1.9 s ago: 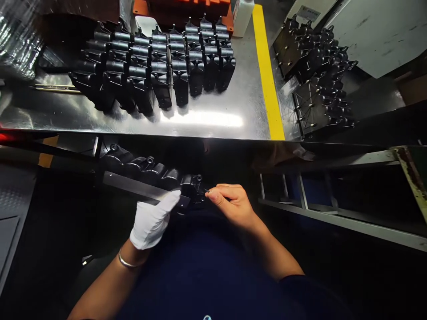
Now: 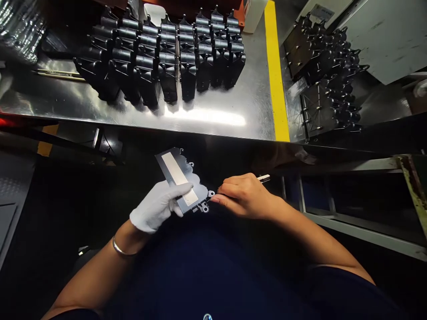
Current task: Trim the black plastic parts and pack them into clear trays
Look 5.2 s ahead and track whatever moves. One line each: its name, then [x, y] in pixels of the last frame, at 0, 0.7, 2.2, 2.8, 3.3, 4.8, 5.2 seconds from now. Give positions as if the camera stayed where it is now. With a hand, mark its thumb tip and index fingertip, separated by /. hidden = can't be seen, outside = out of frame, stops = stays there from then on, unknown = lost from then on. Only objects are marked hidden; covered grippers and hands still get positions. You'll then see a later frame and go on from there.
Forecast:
black plastic housing: [185, 182] [184, 184] [187, 212] [189, 212] [192, 213] [194, 208] [193, 202]
slim trimming knife: [242, 186] [242, 185] [222, 196] [219, 194] [221, 198] [228, 196] [228, 192]
left hand: [195, 182]/[198, 182] [194, 185]/[198, 185] [195, 188]/[182, 201] [191, 190]/[182, 202] [193, 190]/[183, 201] [194, 183]/[185, 197] [191, 175]/[177, 195]
right hand: [213, 198]/[224, 200] [212, 200]/[225, 202] [206, 195]/[199, 193] [208, 193]/[212, 207] [209, 201]/[216, 214] [203, 219]/[227, 210] [203, 209]/[217, 200]

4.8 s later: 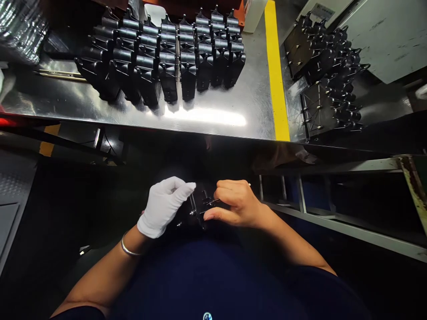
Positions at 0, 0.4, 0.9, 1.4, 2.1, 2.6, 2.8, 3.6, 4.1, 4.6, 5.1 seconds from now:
black plastic housing: [193, 207] [193, 201] [185, 196] [187, 195] [190, 192] [194, 194] [196, 195] [198, 174] [250, 55] [250, 45] [250, 45]
black plastic housing: [328, 108] [328, 108] [328, 108] [328, 108] [328, 108] [328, 108] [328, 108] [328, 108] [328, 108] [330, 111] [209, 145]
slim trimming knife: [228, 196] [228, 191] [227, 183] [232, 183] [230, 194] [226, 195] [228, 194] [226, 188] [303, 172] [370, 158] [245, 167]
left hand: [194, 183]/[185, 196] [191, 175]/[177, 194] [186, 163]/[186, 181] [186, 164]/[187, 181] [186, 166]/[179, 186] [187, 169]/[181, 186] [188, 169]/[181, 186] [178, 152]/[181, 153] [184, 167]/[184, 169] [190, 161]/[187, 163] [214, 144]/[210, 138]
right hand: [203, 218]/[226, 209] [202, 208]/[216, 200] [216, 183]/[214, 190] [212, 179]/[210, 182] [211, 193]/[214, 204] [203, 220]/[222, 209] [201, 220]/[225, 210] [204, 195]/[206, 179] [254, 30]/[257, 50] [332, 124]/[337, 119] [227, 164]/[225, 152]

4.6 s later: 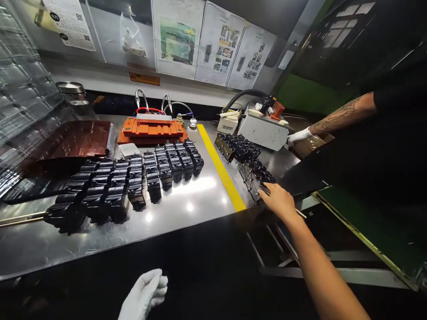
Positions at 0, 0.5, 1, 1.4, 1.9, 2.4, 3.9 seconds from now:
black plastic housing: [258, 180] [180, 242] [171, 265] stops
slim trimming knife: [296, 211] [218, 258] [204, 223] [204, 218] [210, 236] [210, 237] [211, 255]
left hand: [163, 272]/[160, 272] [183, 245]/[180, 233] [163, 273]/[162, 249] stops
right hand: [262, 190]/[264, 185] [200, 264]/[197, 245] [183, 222]/[190, 227] [183, 220]/[193, 225] [188, 241]/[195, 244] [188, 241]/[195, 244] [191, 249]/[195, 258]

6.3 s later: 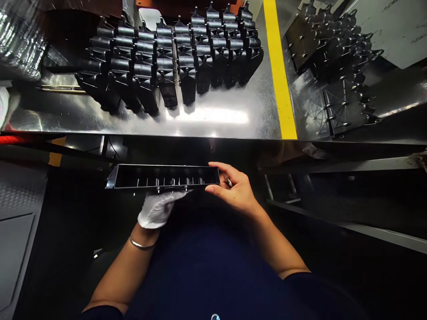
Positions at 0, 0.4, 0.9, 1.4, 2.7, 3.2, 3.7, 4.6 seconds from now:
black plastic housing: [164, 177] [158, 158] [138, 176] [75, 173] [157, 170] [172, 172] [174, 186] [179, 214]
slim trimming knife: [228, 182] [213, 176] [209, 184] [224, 184] [216, 187] [218, 202] [220, 199] [244, 171]
left hand: [183, 189]/[177, 183] [173, 155]/[167, 153] [176, 169]/[141, 157] [135, 167]/[105, 156] [158, 162]/[164, 163] [171, 163]/[173, 165] unknown
right hand: [205, 185]/[208, 165] [198, 179]/[203, 164] [202, 181]/[203, 184] [219, 178]/[218, 183] [208, 188]/[206, 188] [202, 211]/[201, 209] [205, 206]/[205, 206] [229, 179]/[228, 179]

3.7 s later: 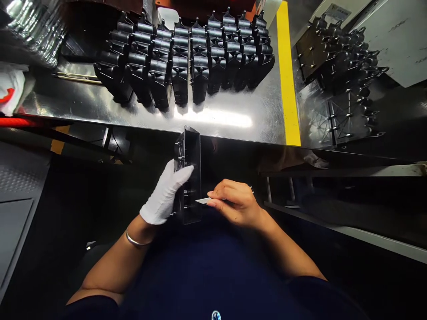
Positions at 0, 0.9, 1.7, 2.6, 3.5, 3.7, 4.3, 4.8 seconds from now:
black plastic housing: [180, 180] [183, 207] [194, 210] [197, 176] [203, 191] [204, 192] [204, 207] [204, 207]
slim trimming knife: [223, 196] [249, 171] [244, 162] [242, 170] [251, 188] [251, 188] [249, 180] [256, 180]
right hand: [209, 202]/[209, 202] [235, 177]/[233, 177] [230, 159]/[224, 163] [233, 176]/[229, 172] [218, 212]/[244, 200] [221, 211]/[242, 201] [227, 180]/[231, 188] [233, 182]/[238, 190]

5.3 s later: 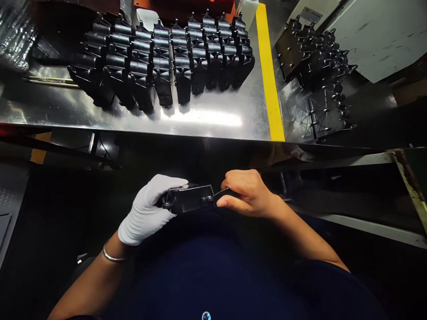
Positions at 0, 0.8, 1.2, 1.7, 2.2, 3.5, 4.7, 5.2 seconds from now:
black plastic housing: [189, 201] [187, 206] [185, 203] [185, 204] [189, 203] [179, 180] [175, 181] [173, 181]
slim trimming knife: [231, 188] [228, 186] [225, 185] [225, 186] [227, 195] [215, 173] [216, 179] [217, 182]
left hand: [182, 203]/[186, 187] [185, 206]/[190, 196] [185, 201]/[188, 190] [187, 200]/[189, 195] [188, 206]/[191, 193] [177, 175]/[182, 166] [173, 178]/[178, 168] [176, 188]/[171, 186]
right hand: [215, 206]/[231, 199] [205, 230]/[222, 205] [202, 220]/[219, 199] [202, 220]/[218, 197] [210, 224]/[218, 203] [210, 174]/[206, 171] [206, 182]/[207, 182] [213, 179]/[209, 189]

